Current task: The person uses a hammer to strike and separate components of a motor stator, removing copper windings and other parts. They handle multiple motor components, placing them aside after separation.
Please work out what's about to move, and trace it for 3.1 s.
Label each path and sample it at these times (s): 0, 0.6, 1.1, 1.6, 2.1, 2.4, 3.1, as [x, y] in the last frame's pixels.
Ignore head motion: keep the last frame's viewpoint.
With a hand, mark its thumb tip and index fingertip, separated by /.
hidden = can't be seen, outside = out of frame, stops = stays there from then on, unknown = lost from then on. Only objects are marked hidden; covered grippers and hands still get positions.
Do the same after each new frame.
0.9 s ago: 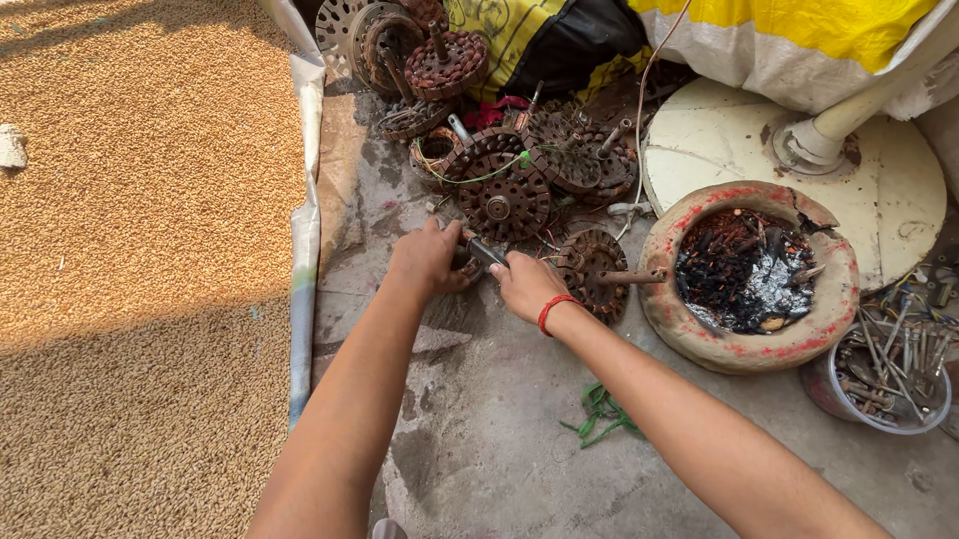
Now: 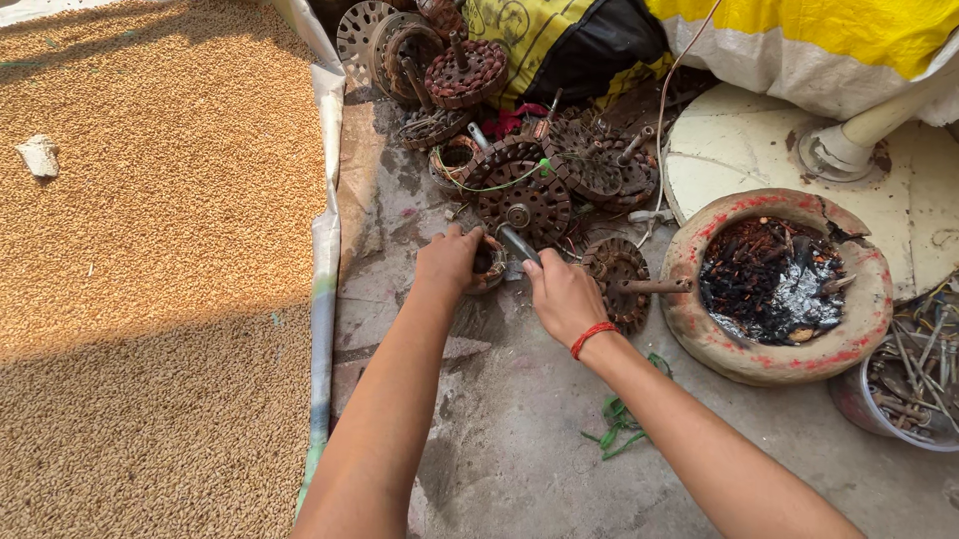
metal hammer: [518, 246] [528, 204] [522, 237] [513, 291] [510, 260] [510, 287] [536, 230]
right hand: [527, 265]/[540, 271] [529, 241]/[534, 246] [513, 274]/[526, 279] [519, 299]/[528, 308] [514, 278]/[524, 293] [519, 293]/[530, 304] [532, 270]/[536, 282]

